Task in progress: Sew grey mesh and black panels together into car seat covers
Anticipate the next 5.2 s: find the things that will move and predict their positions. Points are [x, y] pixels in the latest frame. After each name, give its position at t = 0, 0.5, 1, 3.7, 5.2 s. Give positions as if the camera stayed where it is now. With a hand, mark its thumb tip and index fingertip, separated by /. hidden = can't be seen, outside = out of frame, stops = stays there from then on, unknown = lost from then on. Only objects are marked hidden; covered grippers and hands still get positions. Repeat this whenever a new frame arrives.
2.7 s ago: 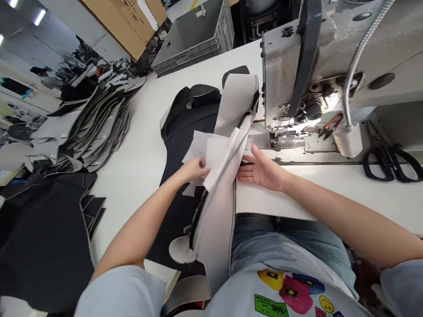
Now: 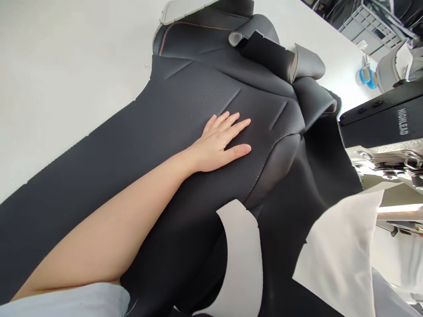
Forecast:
black and grey mesh car seat cover: [245, 163] [192, 149] [180, 145] [264, 158] [232, 183]

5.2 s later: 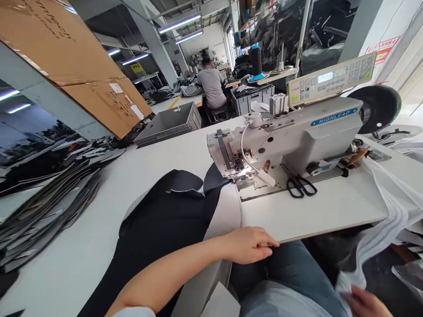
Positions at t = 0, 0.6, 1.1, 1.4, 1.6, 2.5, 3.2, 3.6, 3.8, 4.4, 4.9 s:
black and grey mesh car seat cover: [175, 236] [175, 236] [183, 229] [184, 232] [181, 235] [181, 230] [183, 229] [181, 233] [181, 232] [182, 231] [182, 229]
long white striped tape: hidden [352, 230] [335, 241] [321, 231] [299, 247] [260, 238] [255, 238] [255, 238] [255, 237] [258, 237] [265, 238]
left hand: [270, 253]/[280, 248] [298, 278]/[299, 265] [243, 207]/[245, 212] [249, 220]/[256, 200] [242, 225]/[243, 201] [222, 206]/[230, 193] [235, 214]/[237, 200] [235, 213]/[237, 200] [234, 214]/[237, 200] [236, 213]/[238, 199] [247, 208]/[237, 194]

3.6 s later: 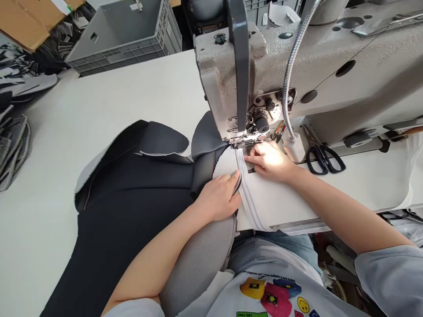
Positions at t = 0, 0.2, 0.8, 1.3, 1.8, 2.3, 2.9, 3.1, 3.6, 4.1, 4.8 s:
black and grey mesh car seat cover: [162, 211] [162, 211] [163, 209] [163, 208] [164, 204] [168, 199] [166, 210] [168, 214] [172, 208] [174, 199] [174, 191]
long white striped tape: [258, 218] [257, 217] [261, 217] [270, 220] [277, 222] [278, 216] [322, 225] [291, 273] [280, 254] [273, 227] [284, 222]
left hand: [236, 192]/[238, 172] [235, 192]/[238, 173] [238, 191]/[239, 171] [252, 186]/[238, 165] [241, 180]/[238, 167] [235, 165]/[233, 168] [241, 230]/[245, 195] [219, 219]/[235, 190] [231, 206]/[235, 183] [228, 199]/[236, 172] [228, 177]/[234, 156]
right hand: [254, 161]/[243, 160] [253, 164]/[238, 154] [243, 162]/[234, 152] [242, 163]/[237, 156] [244, 161]/[240, 155] [245, 161]/[237, 155] [324, 259]/[315, 238] [283, 284]/[276, 265] [272, 239]/[280, 242] [246, 165]/[242, 161] [247, 166]/[238, 159]

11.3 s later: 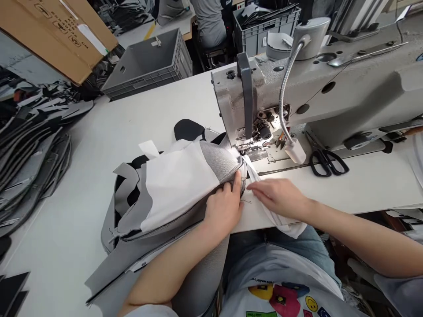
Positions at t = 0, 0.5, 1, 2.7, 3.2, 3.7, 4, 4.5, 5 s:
black and grey mesh car seat cover: [175, 207] [184, 208] [182, 203] [184, 202] [185, 200] stops
long white striped tape: [278, 217] [279, 220] [278, 217] [267, 221] [268, 218] [269, 219] [270, 220] [269, 219] [276, 216]
left hand: [239, 199]/[238, 171] [242, 199]/[245, 172] [238, 198]/[242, 171] [242, 191]/[243, 165] [244, 187]/[246, 163] [245, 187]/[244, 161] [246, 187]/[236, 159] [249, 187]/[234, 159] [249, 180]/[240, 156]
right hand: [252, 190]/[246, 191] [251, 175]/[243, 158] [255, 181]/[258, 181] [250, 167]/[241, 159] [249, 168]/[238, 157] [254, 164]/[248, 156] [248, 168]/[238, 158] [251, 164]/[246, 158] [248, 164]/[250, 165]

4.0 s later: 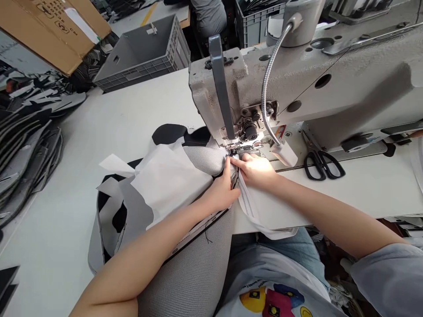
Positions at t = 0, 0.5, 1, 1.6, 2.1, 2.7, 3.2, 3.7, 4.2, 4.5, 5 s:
black and grey mesh car seat cover: [171, 204] [170, 206] [172, 202] [172, 204] [171, 201] [170, 199] [170, 203] [172, 201] [174, 195] stops
long white striped tape: [259, 225] [259, 223] [265, 222] [271, 212] [269, 215] [268, 215] [269, 254] [268, 245] [260, 233] [262, 235] [268, 240]
left hand: [235, 190]/[226, 159] [238, 190]/[225, 159] [239, 182]/[231, 156] [234, 184]/[235, 167] [237, 189]/[235, 167] [235, 178]/[232, 162] [229, 192]/[234, 171] [227, 184]/[235, 169] [224, 176]/[235, 169] [228, 175]/[234, 172] [228, 165]/[233, 164]
right hand: [239, 169]/[229, 158] [243, 164]/[238, 158] [239, 165]/[242, 165] [243, 165]/[240, 160] [243, 163]/[241, 158] [236, 169]/[239, 160] [267, 239]/[277, 238] [241, 168]/[236, 164] [246, 160]/[242, 156] [239, 166]/[235, 164] [240, 167]/[236, 156]

